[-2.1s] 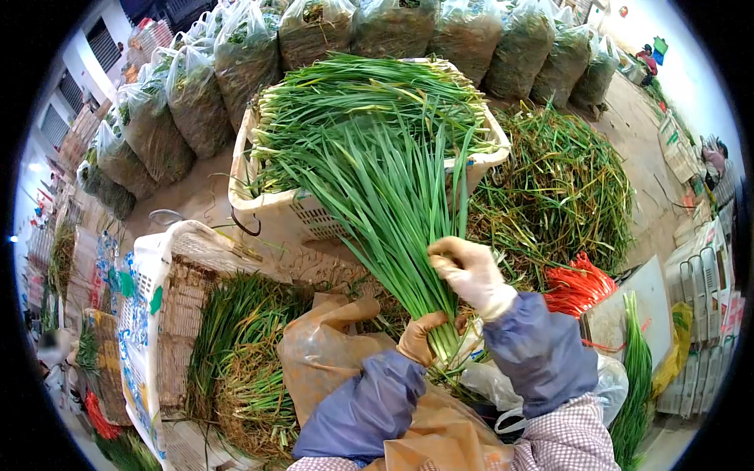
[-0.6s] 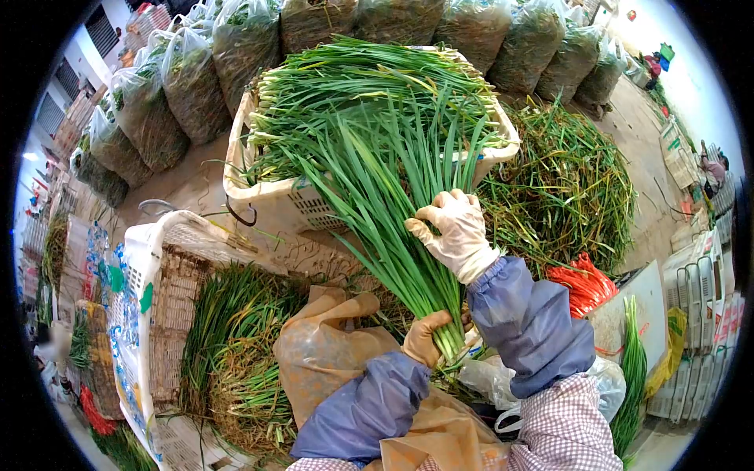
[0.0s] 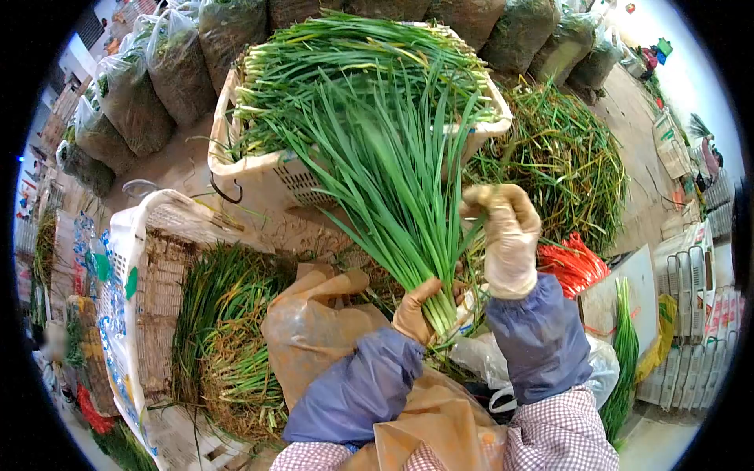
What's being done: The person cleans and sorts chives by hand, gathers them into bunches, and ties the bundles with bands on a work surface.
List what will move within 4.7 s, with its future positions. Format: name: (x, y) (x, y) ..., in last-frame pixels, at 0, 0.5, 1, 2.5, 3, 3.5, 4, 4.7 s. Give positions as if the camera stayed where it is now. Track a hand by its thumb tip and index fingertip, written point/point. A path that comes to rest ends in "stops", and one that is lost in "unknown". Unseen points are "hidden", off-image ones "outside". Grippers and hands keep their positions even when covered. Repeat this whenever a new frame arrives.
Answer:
bunch of cleaned chives: (398, 206) (403, 207) (423, 219) (363, 392) (371, 394) (363, 393) (356, 399) (369, 390)
left hand: (434, 282)/(452, 277) (445, 277)/(453, 270) (454, 302)/(454, 294) (276, 410)/(315, 393) (283, 408)/(321, 401) (285, 397)/(310, 382) (280, 385)/(300, 364) (290, 384)/(300, 363)
right hand: (495, 195)/(486, 196) (559, 310)/(541, 325) (472, 299)/(441, 286) (417, 367)/(420, 360) (433, 363)/(424, 358) (382, 312)/(376, 308) (303, 329)/(281, 334) (465, 99)/(427, 114)

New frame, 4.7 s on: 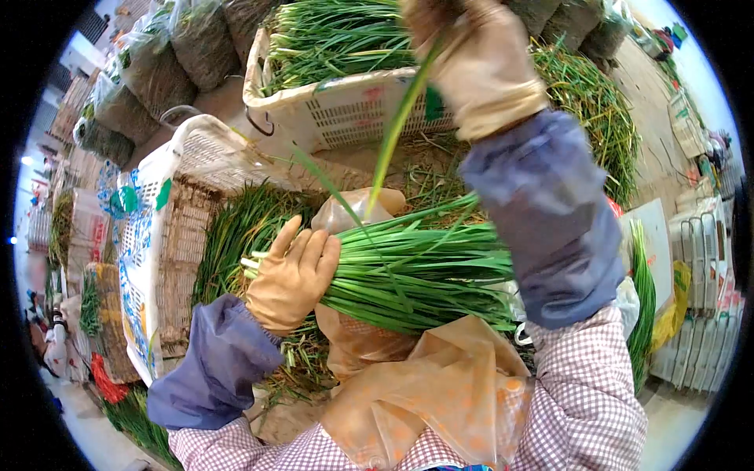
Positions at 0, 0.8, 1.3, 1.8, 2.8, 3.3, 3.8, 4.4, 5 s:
bunch of cleaned chives: (401, 271) (425, 261) (440, 282) (431, 296) (576, 248) (678, 277) (639, 270) hidden hidden
left hand: (319, 266)/(333, 239) (331, 275)/(362, 245) (356, 278)/(388, 255) (346, 293)/(377, 265) (609, 195)/(646, 193) (540, 285)/(558, 260) (497, 283)/(514, 260) (305, 363)/(303, 360) (282, 323)/(271, 317)
right hand: outside (477, 302)/(480, 265) (544, 216)/(543, 203) (471, 296)/(469, 282) (556, 303)/(571, 213) (668, 302)/(687, 276) (627, 296)/(655, 262) (270, 303)/(257, 279) (264, 337)/(250, 299)

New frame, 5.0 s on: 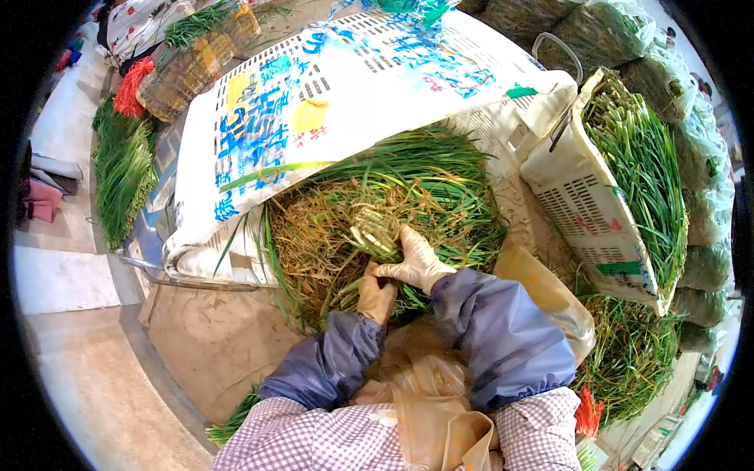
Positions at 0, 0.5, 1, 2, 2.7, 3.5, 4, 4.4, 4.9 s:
bunch of chives with dry sheaths: (379, 239) (431, 233) (424, 244) (555, 404) (598, 419) (636, 354) (652, 362) (593, 347) (535, 315)
left hand: (398, 277)/(389, 258) (386, 254)/(384, 244) (399, 232)/(413, 217) (615, 363)/(598, 353) (589, 428)/(579, 413) (639, 382)/(645, 364) (672, 356)/(684, 353) (569, 381)/(606, 357) (447, 350)/(482, 314)
right hand: (375, 273)/(393, 224) (426, 238)/(431, 212) (433, 231)/(424, 213) (636, 419)/(638, 401) (623, 396)/(623, 386) (593, 382)/(581, 358) (607, 375)/(597, 340) (613, 389)/(620, 352) (648, 355)/(641, 359)

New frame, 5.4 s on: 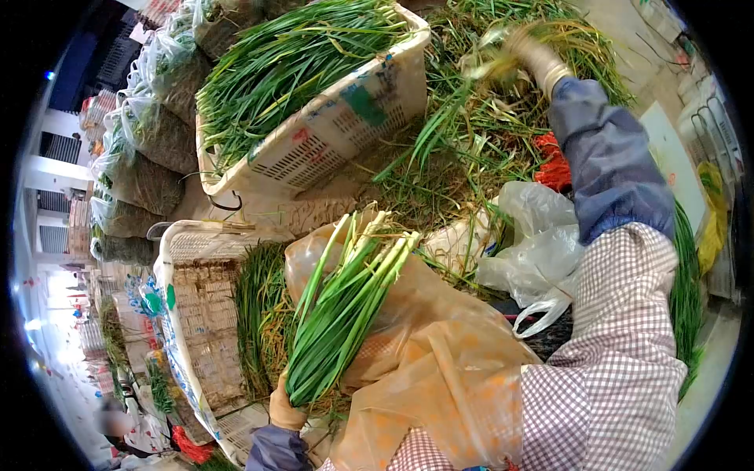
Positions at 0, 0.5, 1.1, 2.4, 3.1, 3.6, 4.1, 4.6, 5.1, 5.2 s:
bunch of chives with dry sheaths: (342, 306) (345, 315) (353, 322) (368, 323) (377, 318) (377, 325) (375, 337) (390, 330) stops
left hand: (307, 395)/(290, 364) (308, 398)/(279, 370) (304, 401)/(280, 371) (309, 423)/(300, 382) (378, 308)/(389, 278) (378, 313)/(382, 284) (370, 329)/(401, 301) (386, 336)/(402, 316) (381, 331)/(399, 313) (380, 331)/(398, 311)
right hand: (512, 50)/(512, 52) (382, 243)/(387, 229) (401, 227)/(401, 224) (395, 267)/(376, 258) (425, 269)/(420, 267) (411, 277)/(413, 271) (469, 224)/(471, 222) (534, 151)/(530, 157) (473, 209)/(479, 208) (498, 185)/(500, 187)

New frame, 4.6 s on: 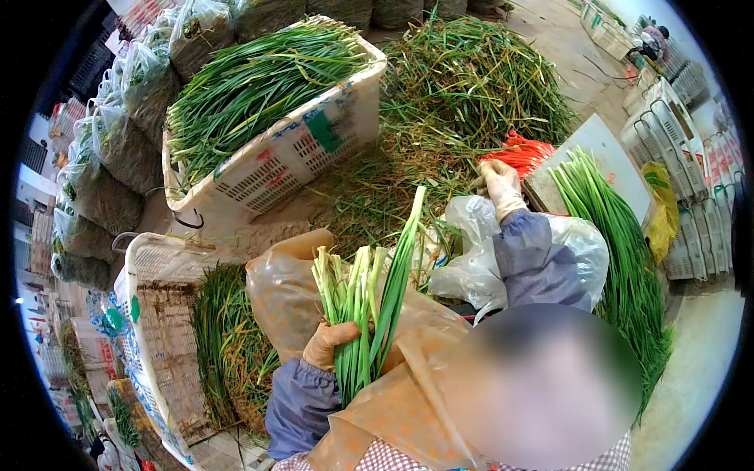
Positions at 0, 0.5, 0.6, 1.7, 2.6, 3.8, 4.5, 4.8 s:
bunch of chives with dry sheaths: (357, 324) (354, 325) (355, 326) (328, 330) (330, 327) (317, 327) (320, 324) (303, 329)
small handful of peeled chives: hidden hidden hidden hidden (394, 273) (438, 195) (369, 253) (406, 239)
left hand: (354, 329)/(366, 311) (349, 324)/(363, 309) (348, 324)/(362, 308) (313, 312)/(336, 292) (322, 304)/(331, 289) (315, 307)/(318, 288) (324, 305)/(323, 283) (283, 300)/(318, 282)
right hand: (476, 163)/(473, 169) (424, 210)/(429, 210) (445, 190)/(447, 192) (388, 221)/(380, 215) (358, 257)/(351, 253) (424, 162)/(439, 144) (341, 227)/(341, 225) (407, 151)/(398, 153)

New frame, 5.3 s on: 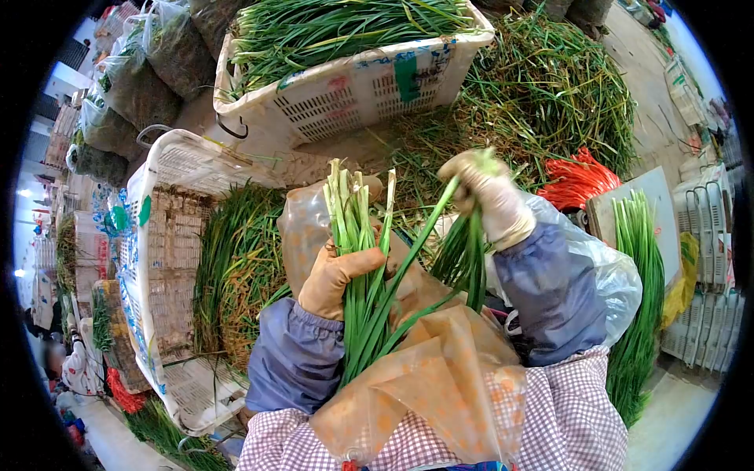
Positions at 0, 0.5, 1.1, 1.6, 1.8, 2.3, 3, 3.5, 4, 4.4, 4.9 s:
bunch of chives with dry sheaths: (363, 280) (372, 274) (375, 273) (375, 272) (370, 277) (365, 274) (374, 273) (370, 280) (362, 281) (379, 277) (382, 275)
small handful of peeled chives: (469, 235) (444, 249) (448, 255) (462, 239) (502, 206) (505, 193) (461, 250) (454, 263) (487, 226) (455, 247) (452, 258)
left hand: (376, 253)/(375, 234) (398, 253)/(383, 231) (398, 249)/(390, 232) (404, 253)/(394, 235) (393, 255)/(384, 237) (370, 241)/(384, 221) (381, 245)/(382, 230) (403, 253)/(395, 228) (383, 254)/(378, 233) (396, 247)/(391, 236) (391, 249)/(402, 231)
right hand: (460, 159)/(451, 174) (400, 221)/(402, 224) (403, 224)/(404, 232) (439, 200)/(436, 201) (492, 156)/(498, 143) (547, 114)/(540, 115) (422, 210)/(418, 216) (424, 227)/(416, 226) (492, 159)/(485, 166) (433, 184)/(423, 197) (405, 235)/(397, 224)

